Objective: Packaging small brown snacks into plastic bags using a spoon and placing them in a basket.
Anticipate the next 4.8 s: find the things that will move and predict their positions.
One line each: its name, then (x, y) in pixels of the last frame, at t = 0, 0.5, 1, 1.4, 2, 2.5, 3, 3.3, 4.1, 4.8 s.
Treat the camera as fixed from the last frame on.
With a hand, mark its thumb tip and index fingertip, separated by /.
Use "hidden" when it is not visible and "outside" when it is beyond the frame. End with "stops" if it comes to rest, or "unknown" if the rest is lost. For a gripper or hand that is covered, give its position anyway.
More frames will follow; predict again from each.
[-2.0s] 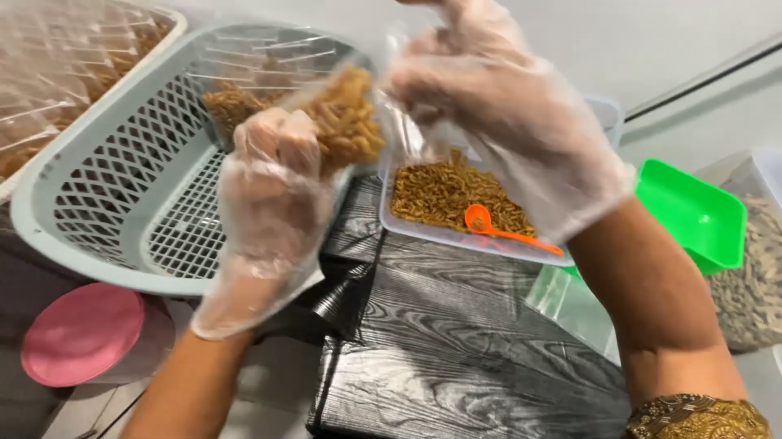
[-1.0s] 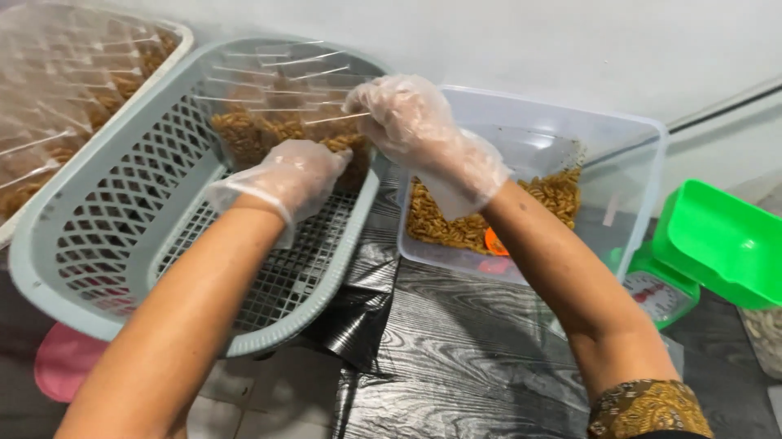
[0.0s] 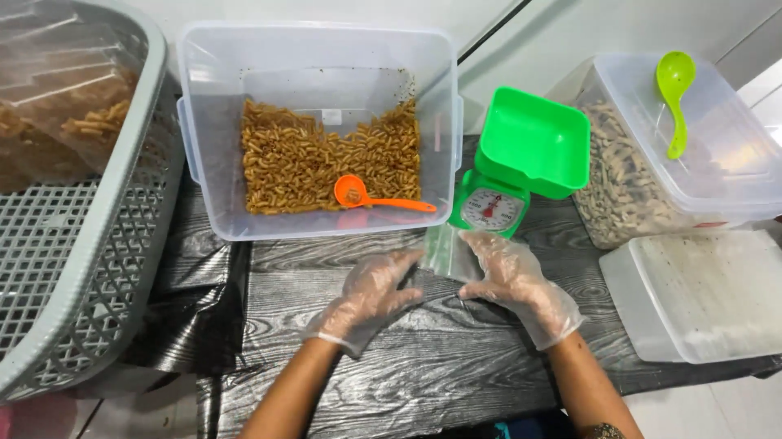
open clear zip bag: (464, 257) (466, 260) (370, 292) (330, 289) (327, 251) (313, 304) (321, 301) (320, 308) (303, 299) (302, 297)
orange plastic spoon: (379, 201) (379, 201) (379, 201) (379, 201) (379, 201) (377, 205) (378, 205) (381, 206) (389, 199) (341, 185)
left hand: (420, 295)/(426, 249) (430, 298)/(417, 248) (399, 317)/(320, 230) (364, 302)/(320, 197) (348, 281)/(340, 184) (318, 302)/(342, 246) (280, 271)/(371, 231) (283, 285)/(367, 250) (278, 283)/(344, 251) (280, 255)/(345, 256)
right hand: (455, 303)/(462, 234) (484, 267)/(492, 264) (397, 322)/(386, 301) (373, 273)/(350, 247) (346, 246)/(341, 235) (368, 198)/(374, 184) (368, 196)/(372, 178) (377, 196)/(382, 177) (391, 194)/(392, 180) (298, 168)/(309, 181)

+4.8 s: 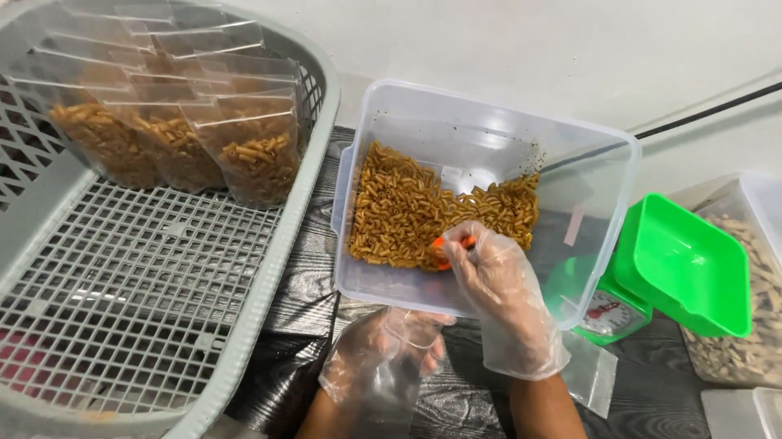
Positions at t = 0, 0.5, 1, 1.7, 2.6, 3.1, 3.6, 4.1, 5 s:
orange plastic spoon: (453, 248) (418, 249) (478, 251) (462, 321) (465, 248) (397, 249) (464, 252) (470, 311) (414, 249)
left hand: (388, 315)/(446, 327) (391, 344)/(446, 329) (392, 351)/(451, 326) (394, 348)/(440, 342) (394, 353)/(448, 327) (394, 354)/(443, 329) (396, 355)/(450, 325) (400, 352)/(443, 336) (399, 355)/(445, 326)
right hand: (447, 241)/(447, 252) (430, 252)/(423, 252) (524, 245)/(519, 237) (526, 391)/(497, 385) (466, 243)/(463, 252) (417, 258)/(412, 258) (509, 261)/(500, 255) (541, 363)/(506, 360) (428, 250)/(419, 247)

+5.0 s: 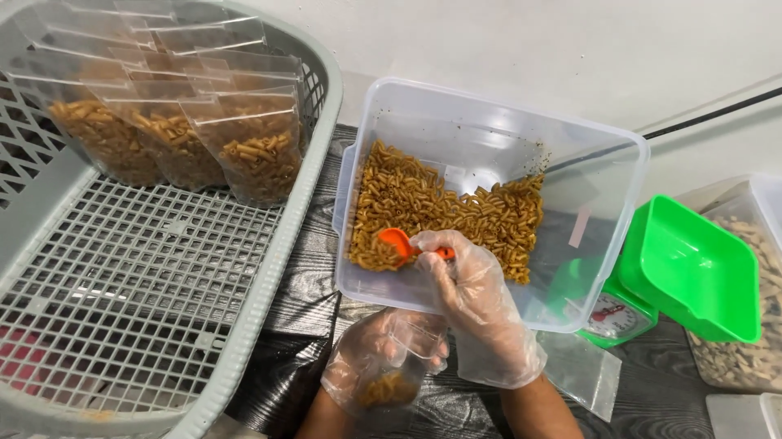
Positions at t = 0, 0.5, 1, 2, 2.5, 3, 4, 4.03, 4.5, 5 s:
orange plastic spoon: (414, 250) (476, 263) (469, 306) (405, 247) (483, 282) (483, 286) (407, 251) (409, 250) (481, 296) (478, 287)
right hand: (429, 251)/(419, 248) (528, 273)/(519, 266) (530, 361)/(507, 351) (434, 250)/(432, 243) (544, 314)/(533, 311) (536, 328)/(511, 327) (434, 248)/(432, 242) (441, 246)/(439, 241) (541, 332)/(526, 322) (528, 332)/(506, 320)

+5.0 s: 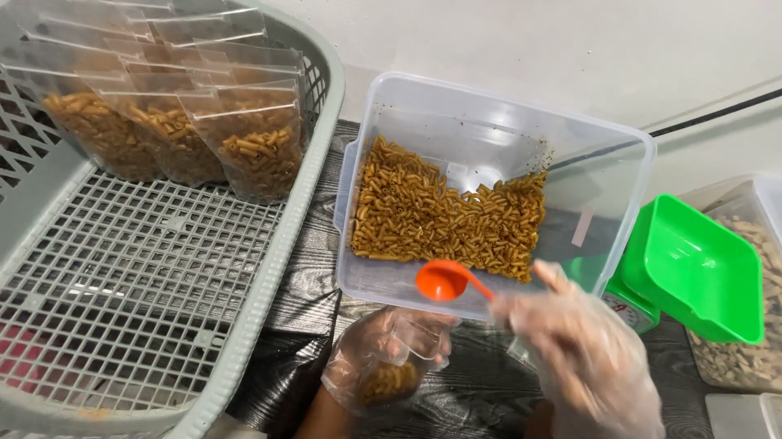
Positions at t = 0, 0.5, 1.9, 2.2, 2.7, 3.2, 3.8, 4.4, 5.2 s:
orange plastic spoon: (480, 287) (399, 245) (486, 291) (526, 250) (455, 245) (393, 250) (404, 235) (413, 246) (494, 285)
left hand: (400, 353)/(456, 326) (385, 345)/(446, 317) (356, 365)/(422, 342) (399, 351)/(452, 326) (396, 351)/(451, 326) (366, 358)/(430, 329) (330, 380)/(403, 359) (398, 354)/(451, 326) (399, 352)/(453, 324)
right hand: (530, 332)/(509, 320) (409, 263)/(403, 254) (557, 356)/(532, 340) (534, 242)/(527, 236) (466, 241)/(454, 248) (405, 262)/(403, 257) (419, 261)/(403, 254) (459, 244)/(448, 247) (576, 344)/(542, 334)

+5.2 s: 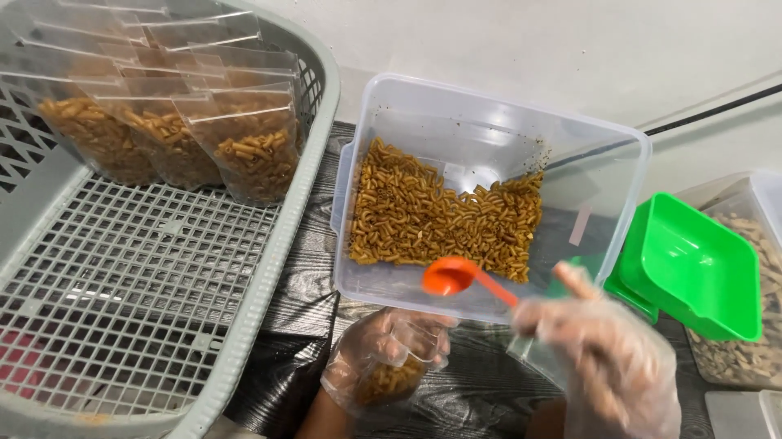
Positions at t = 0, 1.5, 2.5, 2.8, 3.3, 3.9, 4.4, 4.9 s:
orange plastic spoon: (491, 285) (401, 252) (496, 278) (512, 246) (422, 243) (406, 236) (396, 246) (416, 244)
left hand: (398, 354)/(452, 325) (330, 381)/(399, 359) (333, 379)/(404, 360) (330, 377)/(402, 358) (349, 364)/(416, 340) (356, 369)/(421, 345) (394, 354)/(442, 331) (376, 368)/(424, 346)
right hand: (573, 344)/(540, 334) (441, 243)/(430, 246) (568, 325)/(537, 312) (525, 225)/(514, 225) (430, 252)/(418, 250) (442, 237)/(434, 237) (417, 259)/(402, 265) (466, 237)/(449, 233)

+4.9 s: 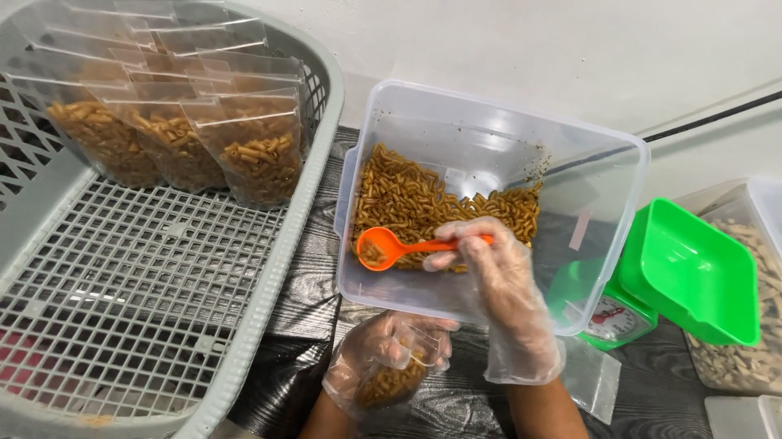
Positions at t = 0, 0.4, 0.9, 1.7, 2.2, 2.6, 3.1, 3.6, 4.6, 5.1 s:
orange plastic spoon: (418, 248) (483, 273) (486, 310) (449, 247) (394, 251) (441, 234) (484, 292) (491, 286) (393, 253) (463, 252)
left hand: (378, 371)/(426, 349) (401, 358)/(452, 329) (404, 356)/(453, 331) (403, 358)/(452, 329) (406, 355)/(448, 337) (372, 372)/(422, 349) (335, 379)/(406, 361) (403, 355)/(453, 328) (404, 354)/(446, 341) (382, 364)/(439, 339)
right hand: (468, 241)/(451, 237) (556, 287)/(539, 282) (577, 385)/(536, 368) (453, 251)/(445, 260) (424, 260)/(409, 257) (485, 252)/(470, 247) (566, 329)/(542, 323) (564, 335)/(536, 326) (422, 265)/(405, 263) (534, 254)/(515, 245)

